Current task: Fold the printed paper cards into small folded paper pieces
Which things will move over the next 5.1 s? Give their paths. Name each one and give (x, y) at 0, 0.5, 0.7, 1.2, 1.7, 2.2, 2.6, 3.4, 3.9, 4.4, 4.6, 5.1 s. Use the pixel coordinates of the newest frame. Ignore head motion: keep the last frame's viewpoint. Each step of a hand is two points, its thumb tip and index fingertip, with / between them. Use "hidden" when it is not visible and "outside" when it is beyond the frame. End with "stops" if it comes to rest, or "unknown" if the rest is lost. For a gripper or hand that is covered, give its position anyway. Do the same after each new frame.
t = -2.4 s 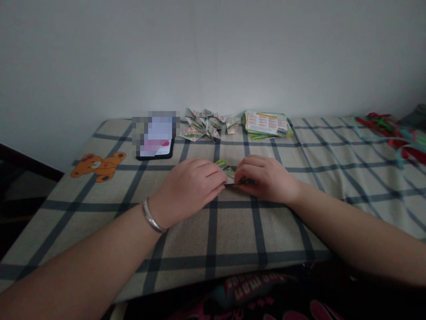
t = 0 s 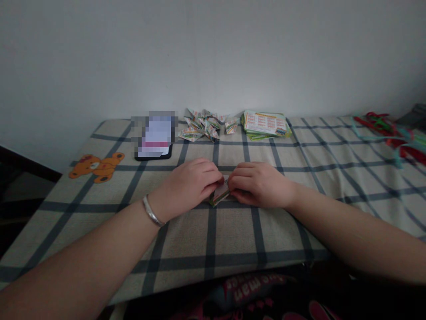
folded printed paper card: (222, 189) (222, 188) (225, 180) (226, 178) (226, 178) (226, 177) (227, 177) (226, 173) (226, 173) (226, 175) (226, 178) (227, 179)
left hand: (218, 184)/(219, 185) (223, 185)/(221, 188) (225, 188)/(225, 183) (223, 183)/(220, 182) (222, 183)/(218, 185) (219, 183)/(216, 184) (220, 183)/(220, 184) (221, 189)/(221, 191) (220, 191)/(221, 191) (218, 191)/(221, 192) (214, 192)/(219, 192) (210, 191)/(217, 191)
right hand: (231, 193)/(232, 192) (229, 189)/(231, 188) (230, 182)/(232, 182) (231, 182)/(234, 182) (229, 181)/(233, 182) (228, 180)/(232, 180) (227, 179)/(232, 179) (231, 182)/(231, 183) (237, 185)/(231, 186) (234, 187)/(232, 188) (237, 187)/(234, 188) (246, 184)/(237, 186)

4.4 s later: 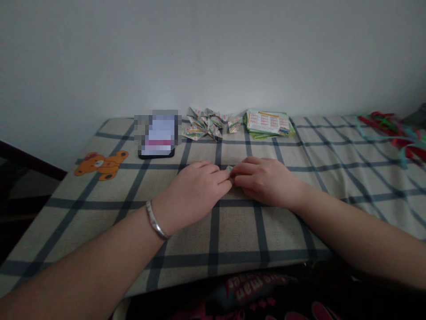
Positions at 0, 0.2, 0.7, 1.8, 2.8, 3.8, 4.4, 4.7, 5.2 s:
left hand: (222, 189)/(225, 190) (217, 190)/(222, 190) (214, 190)/(220, 190) (214, 188)/(215, 192) (213, 184)/(211, 192) (222, 179)/(226, 175) (225, 172)/(220, 181) (231, 179)/(230, 179) (224, 166)/(222, 164)
right hand: (237, 186)/(235, 186) (241, 186)/(237, 187) (250, 183)/(241, 185) (259, 180)/(250, 184) (261, 180)/(255, 182) (247, 171)/(244, 171) (239, 179)/(236, 166) (239, 178)/(234, 172) (237, 177)/(236, 177)

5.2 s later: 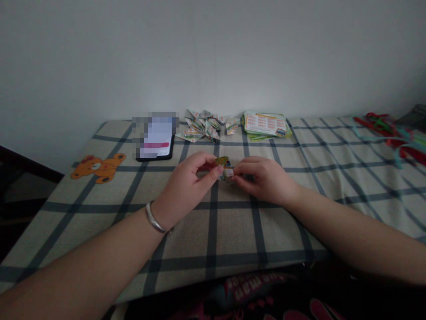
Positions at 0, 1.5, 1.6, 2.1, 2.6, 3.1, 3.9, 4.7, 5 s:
folded printed paper card: (225, 169) (231, 173) (231, 173) (223, 175) (223, 178) (222, 178) (226, 173) (223, 170) (222, 170)
left hand: (221, 168)/(219, 166) (223, 177)/(229, 175) (223, 177)/(230, 175) (223, 175)/(226, 172) (225, 178)/(228, 175) (223, 178)/(227, 175) (217, 180)/(218, 180) (222, 176)/(213, 177) (218, 177)/(212, 177)

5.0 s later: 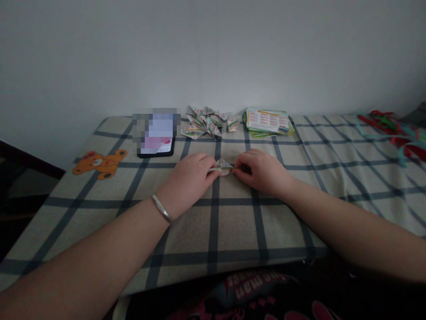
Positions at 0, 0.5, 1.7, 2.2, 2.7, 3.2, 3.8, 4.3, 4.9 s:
folded printed paper card: (224, 167) (224, 167) (228, 166) (229, 171) (229, 171) (228, 169) (229, 168) (230, 168) (233, 168)
left hand: (219, 174)/(213, 173) (218, 172)/(214, 174) (217, 175)/(223, 173) (221, 178)/(222, 177) (224, 181)/(217, 181) (226, 173)/(217, 173) (223, 172)/(222, 169) (224, 185)/(230, 180) (224, 189)/(235, 179)
right hand: (236, 171)/(239, 171) (234, 169)/(244, 170) (239, 169)/(247, 170) (236, 177)/(235, 177) (235, 179)/(239, 180) (234, 172)/(238, 174) (234, 171)/(238, 173) (237, 172)/(238, 172) (239, 169)/(243, 170)

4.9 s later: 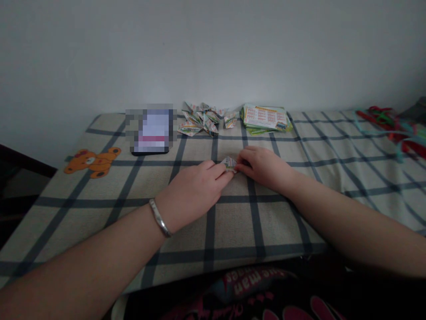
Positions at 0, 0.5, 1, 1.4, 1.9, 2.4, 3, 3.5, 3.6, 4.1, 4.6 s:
left hand: (220, 186)/(232, 176) (222, 186)/(231, 178) (223, 185)/(231, 177) (221, 182)/(231, 178) (212, 180)/(221, 178) (200, 180)/(210, 179) (204, 177)/(206, 178) (214, 181)/(224, 176) (214, 181)/(224, 176) (208, 177)/(220, 177) (200, 174)/(210, 179)
right hand: (235, 166)/(239, 167) (240, 171)/(237, 174) (244, 176)/(239, 178) (250, 176)/(245, 178) (258, 175)/(252, 178) (259, 174)/(256, 179) (253, 174)/(251, 175) (242, 175)/(229, 175) (242, 175)/(231, 175) (259, 170)/(252, 177) (260, 170)/(255, 175)

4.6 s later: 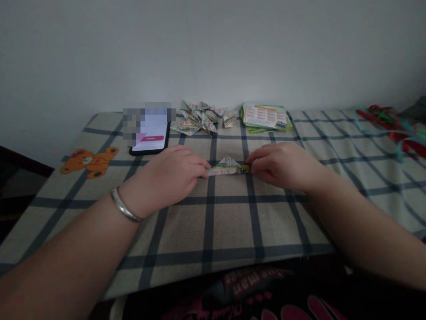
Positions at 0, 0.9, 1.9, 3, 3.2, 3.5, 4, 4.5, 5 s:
folded printed paper card: (228, 166) (219, 166) (219, 170) (219, 171) (219, 169) (216, 169) (214, 166) (219, 166) (225, 165)
left hand: (197, 174)/(208, 179) (213, 175)/(218, 158) (216, 176)/(217, 170) (218, 174)/(218, 175) (216, 173)/(217, 175) (218, 170)/(219, 171) (218, 167)/(218, 167) (217, 168)/(217, 172) (222, 172)/(222, 174)
right hand: (259, 169)/(254, 175) (236, 174)/(237, 173) (228, 171)/(228, 169) (226, 174)/(228, 173) (226, 174)/(228, 173) (231, 172)/(229, 172) (230, 169)/(226, 166) (229, 170)/(226, 170) (231, 172)/(227, 173)

